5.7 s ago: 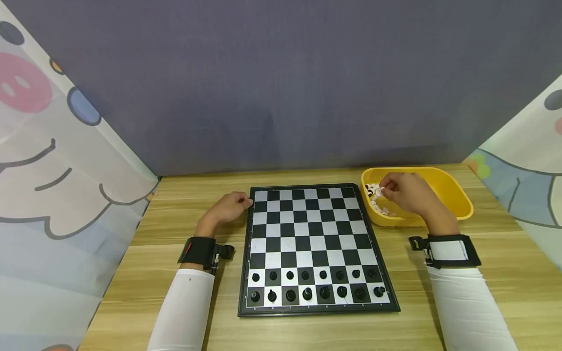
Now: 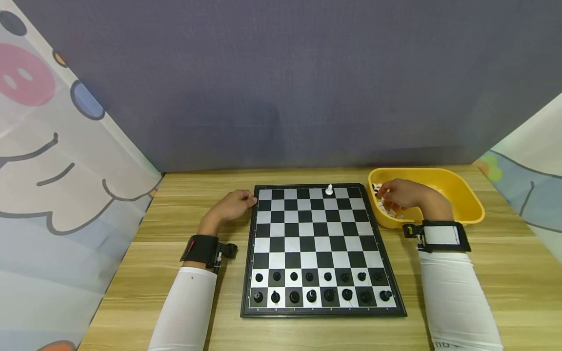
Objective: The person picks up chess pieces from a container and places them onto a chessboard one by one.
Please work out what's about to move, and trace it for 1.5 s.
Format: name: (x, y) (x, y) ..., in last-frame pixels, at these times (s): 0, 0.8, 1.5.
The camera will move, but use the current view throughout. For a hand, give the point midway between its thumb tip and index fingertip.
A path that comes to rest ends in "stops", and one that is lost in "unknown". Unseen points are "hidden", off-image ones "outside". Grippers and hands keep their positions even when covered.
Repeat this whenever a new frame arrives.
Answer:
right hand: (386, 200) (388, 198) (393, 190)

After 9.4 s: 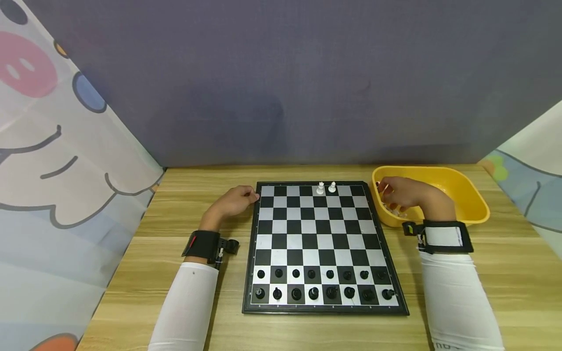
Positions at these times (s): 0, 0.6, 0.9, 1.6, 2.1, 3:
right hand: (385, 198) (387, 202) (387, 202) (384, 192) (387, 183) (381, 177)

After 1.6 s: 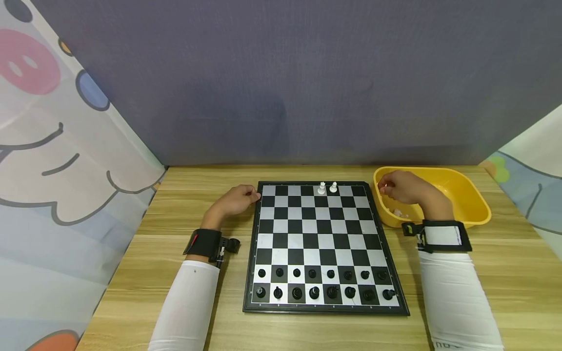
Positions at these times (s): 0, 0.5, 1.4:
right hand: (386, 192) (388, 183) (382, 177)

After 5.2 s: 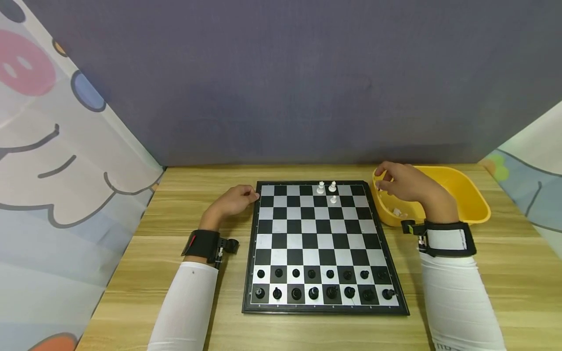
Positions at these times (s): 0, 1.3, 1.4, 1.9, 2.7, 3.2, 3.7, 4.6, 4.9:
tall white chess piece: hidden hidden hidden (387, 196) (388, 177) (384, 172) (379, 168) (356, 174) (351, 175)
right hand: (380, 182) (393, 195) (392, 195) (391, 192) (391, 180) (386, 174) (381, 171) (364, 172) (362, 172)

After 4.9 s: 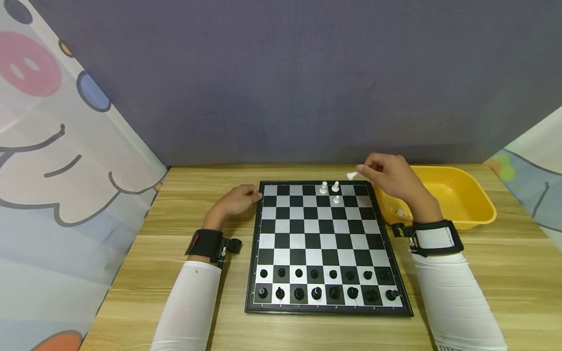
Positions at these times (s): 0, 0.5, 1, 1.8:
tall white chess piece: (354, 175) (352, 173) (344, 170) (331, 170)
right hand: (365, 172) (366, 170) (359, 170) (345, 173)

